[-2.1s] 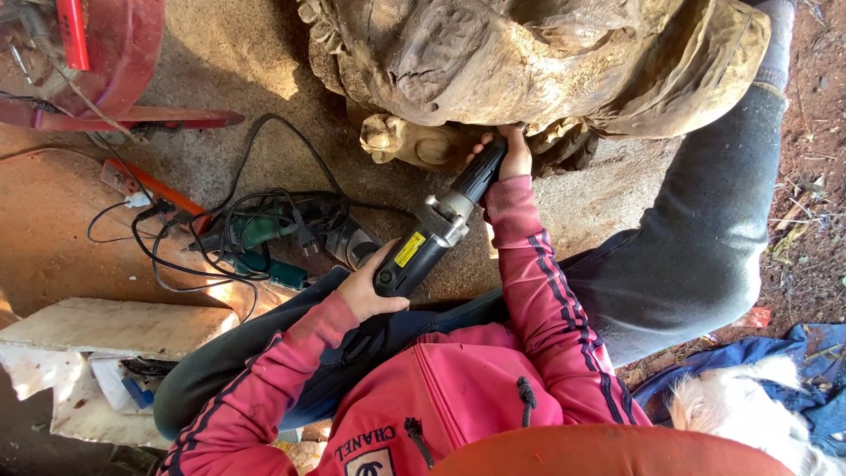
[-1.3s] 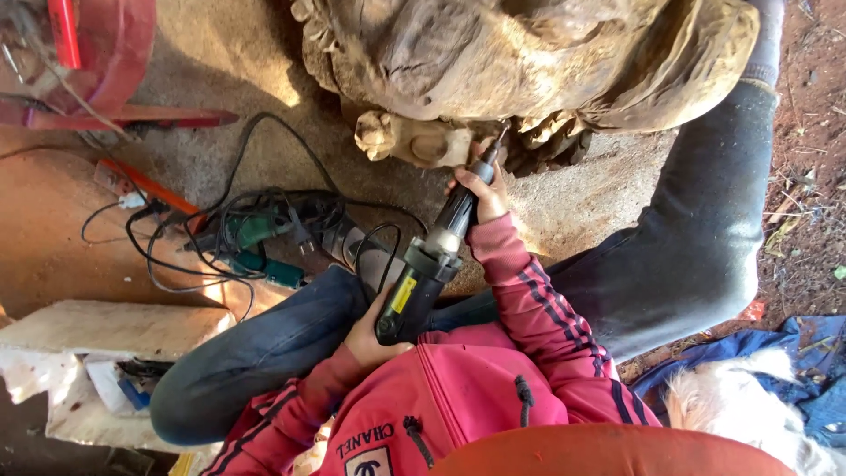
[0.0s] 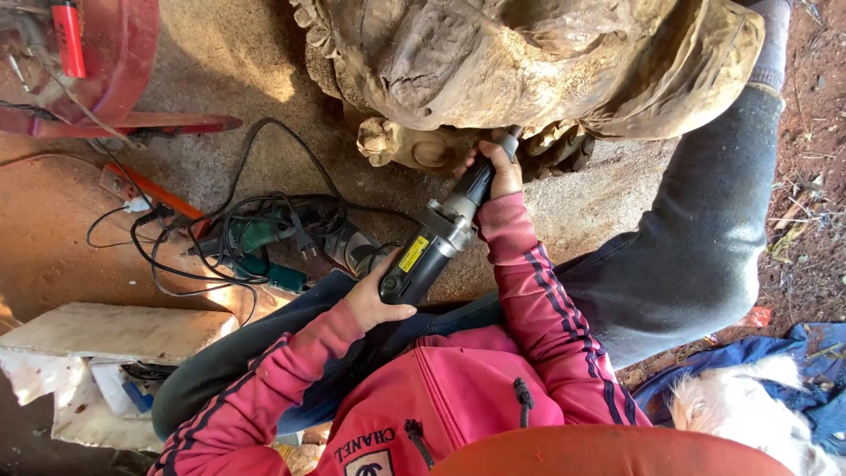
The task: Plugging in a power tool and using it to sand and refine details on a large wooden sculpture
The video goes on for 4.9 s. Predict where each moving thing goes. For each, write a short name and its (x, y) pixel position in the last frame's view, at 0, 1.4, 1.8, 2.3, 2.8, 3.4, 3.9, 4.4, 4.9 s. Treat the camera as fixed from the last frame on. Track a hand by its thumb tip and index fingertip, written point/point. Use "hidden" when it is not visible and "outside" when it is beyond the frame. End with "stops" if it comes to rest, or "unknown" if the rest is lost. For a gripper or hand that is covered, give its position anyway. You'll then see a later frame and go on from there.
black die grinder with yellow label: (446, 230) (448, 244) (449, 243) (447, 241) (455, 230) (453, 221) (454, 215) (454, 212) (446, 230)
left hand: (422, 317)/(404, 248) (427, 333)/(409, 262) (429, 334)/(410, 262) (429, 331)/(408, 262) (433, 320)/(413, 248) (434, 314)/(412, 244) (430, 308)/(410, 238) (432, 304)/(411, 233) (434, 322)/(409, 255)
right hand: (481, 141)/(490, 140) (484, 163)/(499, 157) (484, 162)/(495, 158) (480, 161)/(492, 154) (496, 145)/(508, 131) (493, 136)/(506, 132) (494, 129)/(507, 131) (494, 127)/(501, 130) (476, 144)/(498, 134)

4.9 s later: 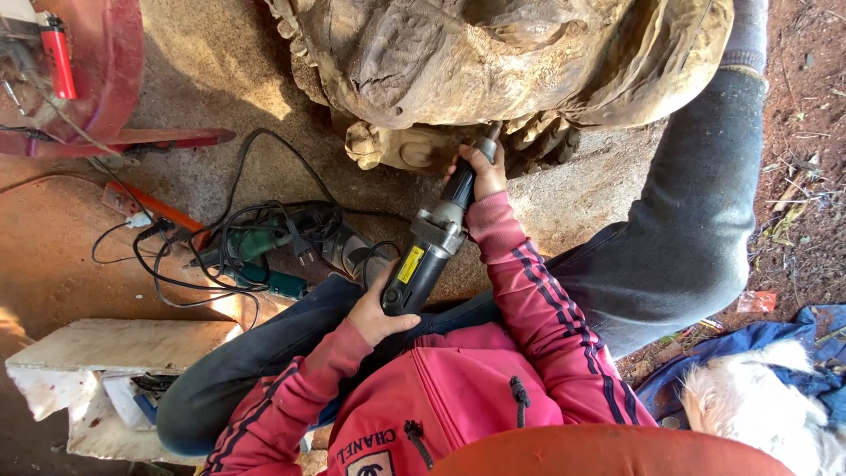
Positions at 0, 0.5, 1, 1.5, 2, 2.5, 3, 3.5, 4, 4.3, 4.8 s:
black die grinder with yellow label: (438, 231) (441, 228) (440, 247) (441, 259) (447, 262) (442, 265) (438, 259) (440, 251) (440, 257) (445, 261) (451, 256)
left hand: (430, 322)/(403, 257) (434, 317)/(407, 251) (434, 336)/(408, 273) (435, 348)/(407, 280) (436, 348)/(411, 281) (433, 351)/(408, 283) (432, 344)/(406, 281) (436, 336)/(409, 276) (434, 345)/(407, 281) (436, 348)/(410, 280) (440, 340)/(415, 273)
right hand: (463, 146)/(485, 135) (471, 146)/(483, 143) (461, 167)/(489, 144) (464, 181)/(485, 156) (476, 184)/(484, 180) (469, 187)/(476, 181) (463, 181)/(484, 160) (462, 167)/(489, 154) (465, 178)/(478, 163) (473, 181)/(481, 172) (482, 173)/(492, 170)

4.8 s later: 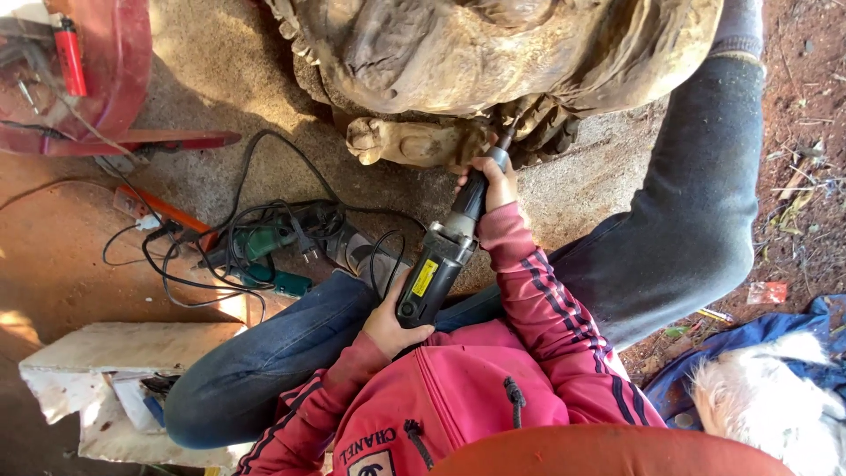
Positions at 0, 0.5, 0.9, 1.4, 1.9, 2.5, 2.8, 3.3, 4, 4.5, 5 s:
black die grinder with yellow label: (449, 242) (446, 247) (460, 239) (472, 228) (470, 229) (466, 230) (466, 229) (465, 223) (472, 229) (466, 230) (473, 238)
left hand: (442, 327)/(415, 262) (432, 335)/(405, 265) (449, 323)/(420, 252) (458, 320)/(431, 248) (460, 318)/(431, 246) (461, 318)/(432, 245) (458, 316)/(426, 246) (456, 314)/(422, 247) (461, 321)/(432, 247) (441, 325)/(421, 257) (443, 328)/(430, 258)
right hand: (475, 156)/(485, 153) (482, 158)/(475, 155) (503, 137)/(498, 127) (519, 135)/(504, 130) (514, 134)/(501, 132) (510, 134)/(503, 135) (508, 130)/(507, 136) (507, 122)/(509, 134) (516, 133)/(508, 135) (509, 133)/(502, 131) (523, 143)/(515, 140)

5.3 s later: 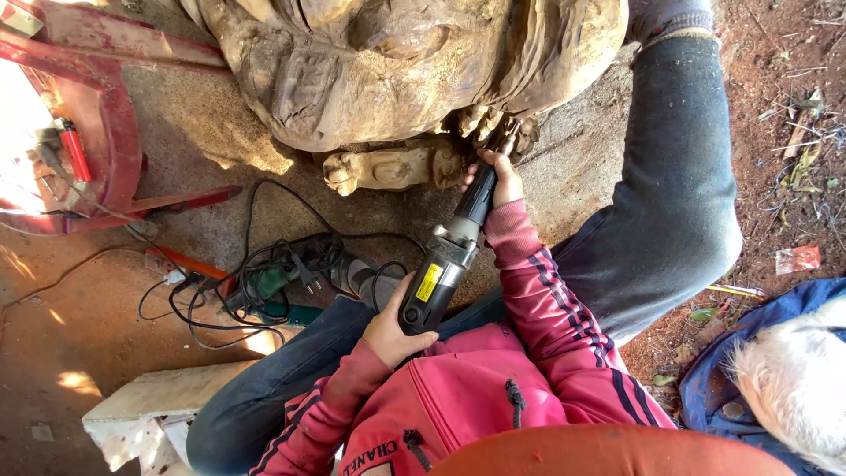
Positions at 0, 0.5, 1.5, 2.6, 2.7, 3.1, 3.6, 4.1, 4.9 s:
left hand: (431, 339)/(412, 272) (428, 342)/(411, 277) (446, 338)/(417, 271) (431, 343)/(412, 277) (431, 343)/(410, 278) (446, 337)/(414, 271) (444, 338)/(413, 273) (447, 335)/(412, 271) (470, 334)/(432, 266)

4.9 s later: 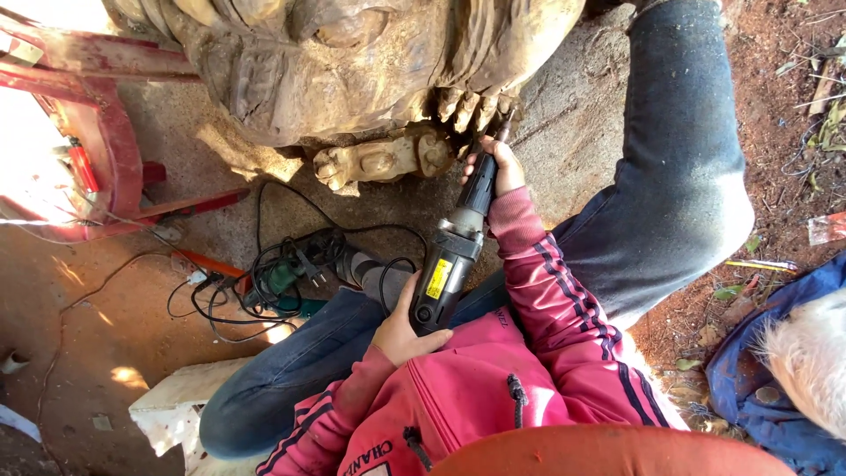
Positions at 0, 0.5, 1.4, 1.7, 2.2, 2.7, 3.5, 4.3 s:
black die grinder with yellow label: (459, 239) (453, 242) (470, 227) (483, 224) (472, 232) (462, 237) stops
left hand: (459, 328)/(423, 261) (458, 328)/(418, 264) (459, 342)/(424, 265) (476, 348)/(438, 264) (461, 354)/(429, 272) (453, 357)/(423, 278) stops
right hand: (486, 143)/(486, 140) (477, 142)/(482, 142) (499, 131)/(488, 135) (502, 128)/(491, 134) (496, 136)/(487, 137) (487, 137)/(481, 138) (480, 133)/(470, 132) (478, 142)/(471, 140)

